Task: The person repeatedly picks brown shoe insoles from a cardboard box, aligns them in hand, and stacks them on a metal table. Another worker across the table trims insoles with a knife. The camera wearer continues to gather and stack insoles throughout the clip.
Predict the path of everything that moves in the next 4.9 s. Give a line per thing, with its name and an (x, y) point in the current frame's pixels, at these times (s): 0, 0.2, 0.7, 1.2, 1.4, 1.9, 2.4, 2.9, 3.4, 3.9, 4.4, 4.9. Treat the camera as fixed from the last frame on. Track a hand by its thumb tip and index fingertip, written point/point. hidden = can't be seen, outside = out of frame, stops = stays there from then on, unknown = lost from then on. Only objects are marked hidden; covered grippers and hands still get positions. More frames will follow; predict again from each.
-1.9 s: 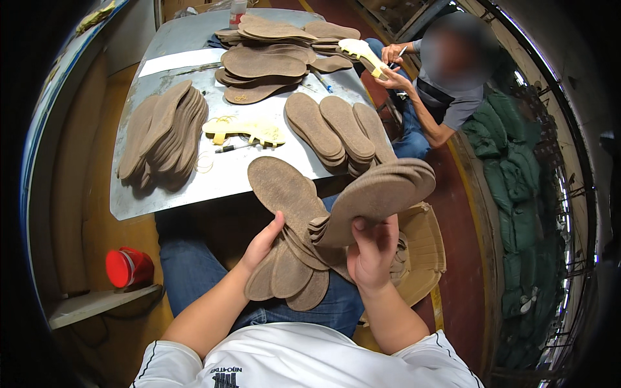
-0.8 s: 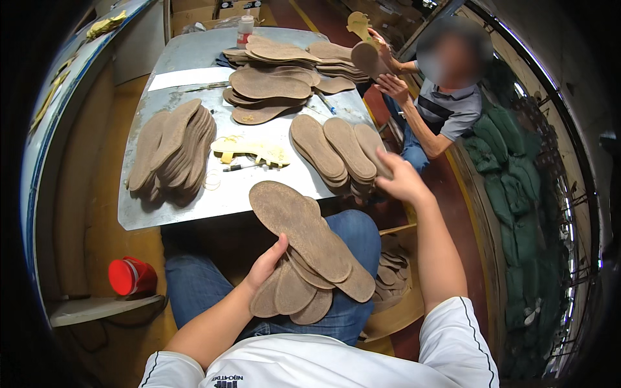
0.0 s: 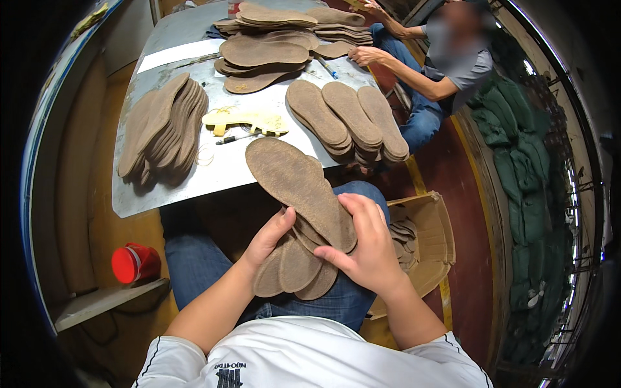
bunch of brown insoles: (301, 213) (299, 216) (297, 221) (291, 219) (293, 217) (293, 261) (308, 245) (288, 207) (293, 233) (296, 229) (282, 231) (285, 237)
left hand: (288, 205)/(320, 199) (284, 207)/(312, 200) (276, 204)/(305, 198) (279, 206)/(306, 199) (291, 214)/(317, 200) (292, 249)/(306, 233) (299, 225)/(324, 226) (282, 194)/(305, 182) (277, 198)/(306, 191) (271, 197)/(300, 202) (273, 197)/(306, 204) (274, 187)/(318, 211)
right hand: (316, 252)/(341, 197) (329, 231)/(341, 193) (377, 242)/(387, 194) (377, 247)/(384, 209) (380, 233)/(389, 189) (315, 235)/(299, 224) (346, 217)/(346, 206) (403, 192)/(401, 175) (352, 211)/(359, 198) (362, 227)/(371, 221) (378, 258)/(375, 205) (381, 229)/(383, 182)

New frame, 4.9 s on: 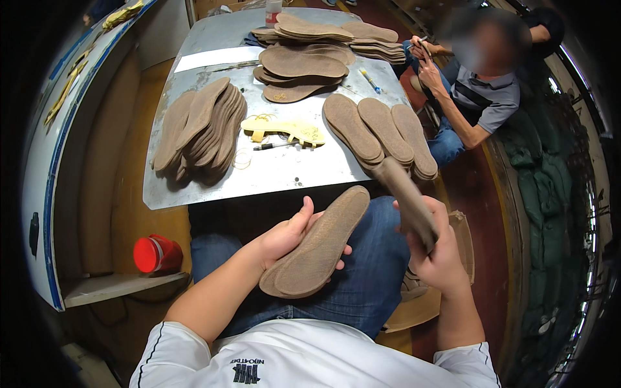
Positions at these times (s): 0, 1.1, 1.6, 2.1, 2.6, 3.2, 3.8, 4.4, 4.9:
bunch of brown insoles: (315, 244) (310, 218) (304, 206) (288, 207) (296, 208) (284, 201) (295, 195) (297, 203) (298, 206)
left hand: (309, 196)/(348, 222) (243, 188)/(322, 186) (312, 226)/(325, 188) (264, 174)/(291, 170) (280, 183)/(306, 178) (288, 184)/(292, 175) (316, 198)/(311, 177) (311, 197)/(310, 176) (307, 200)/(312, 174)
right hand: (407, 244)/(413, 199) (327, 263)/(336, 211) (290, 249)/(325, 211) (307, 275)/(322, 225) (352, 250)/(334, 237) (293, 256)/(326, 204) (294, 266)/(320, 212) (299, 264)/(314, 222) (302, 255)/(320, 224)

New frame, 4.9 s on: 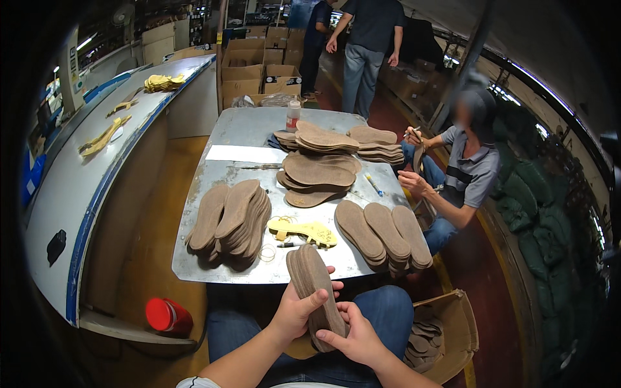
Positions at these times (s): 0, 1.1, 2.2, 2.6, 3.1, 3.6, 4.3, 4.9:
bunch of brown insoles: (315, 294) (333, 279) (410, 228) (411, 228) (413, 229) stops
left hand: (326, 289)/(328, 269) (326, 266)/(338, 257) (319, 295)/(322, 278) (322, 294)/(324, 277) (322, 294)/(323, 277) (327, 288)/(332, 275) (329, 278)/(336, 267) (328, 280)/(335, 265)
right hand: (317, 332)/(332, 309) (331, 328)/(353, 283) (411, 254)/(426, 228) (409, 254)/(430, 231) (413, 259)/(437, 230) (405, 350)/(422, 348) (391, 343)/(388, 347) (361, 336)/(377, 345)

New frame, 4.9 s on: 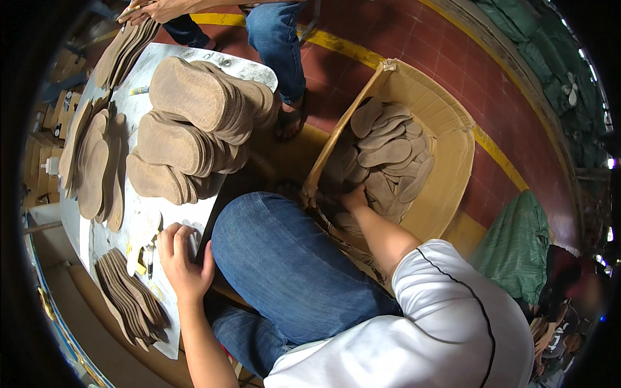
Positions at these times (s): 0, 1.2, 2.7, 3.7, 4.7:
left hand: (206, 245)/(189, 231) (218, 235)/(200, 223) (166, 342)/(166, 268) (171, 338)/(183, 266) (172, 306)/(184, 272)
right hand: (330, 192)/(357, 181) (342, 186)/(343, 184) (278, 325)/(260, 303) (275, 320)/(260, 293) (252, 327)/(229, 294)

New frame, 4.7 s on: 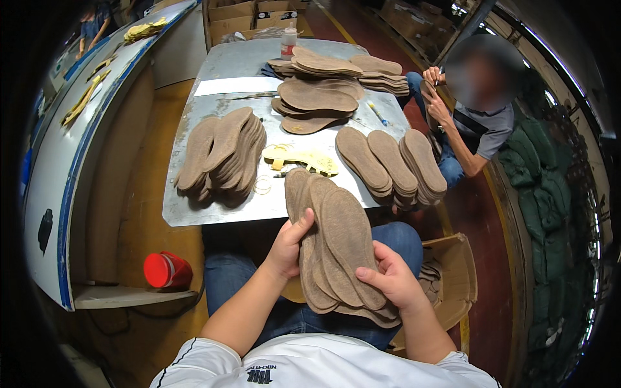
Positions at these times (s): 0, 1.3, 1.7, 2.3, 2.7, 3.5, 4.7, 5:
bunch of brown insoles: (337, 247) (335, 248) (326, 242) (326, 245) (321, 217) (316, 219) (276, 217) (266, 229)
left hand: (306, 207)/(329, 207) (321, 238)/(338, 231) (318, 232)/(332, 229) (313, 238)/(330, 232) (318, 221)/(325, 211) (309, 209)/(319, 199) (262, 202)/(276, 188) (300, 251)/(273, 198)
right hand: (358, 270)/(352, 245) (388, 217)/(394, 196) (406, 263)/(396, 248) (397, 205)/(399, 193) (332, 251)/(348, 217) (325, 257)/(356, 196) (365, 214)/(348, 208) (364, 239)/(343, 240)

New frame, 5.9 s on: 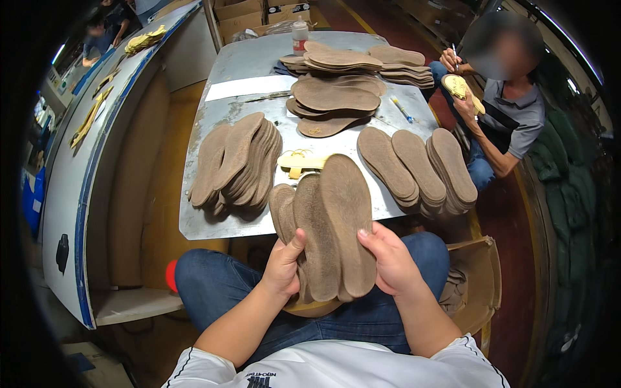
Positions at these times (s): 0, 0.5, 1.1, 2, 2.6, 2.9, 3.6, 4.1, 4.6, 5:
bunch of brown insoles: (328, 231) (326, 244) (328, 300) (358, 239) (384, 221) (429, 154) (421, 152) (425, 158) stops
left hand: (295, 228)/(320, 216) (285, 215)/(317, 215) (315, 232)/(366, 264) (330, 259)/(336, 217) (373, 202)/(387, 197) (409, 130)/(416, 142) (437, 169)/(401, 146) (406, 218)/(400, 174) (386, 209)/(394, 170) (383, 208)/(391, 169)
right hand: (357, 231)/(341, 224) (358, 242)/(362, 214) (353, 315)/(320, 301) (337, 277)/(356, 245) (364, 276)/(413, 216) (429, 202)/(444, 148) (440, 195)/(444, 173) (465, 260)/(471, 256) (402, 317)/(414, 318) (420, 296)/(430, 310)

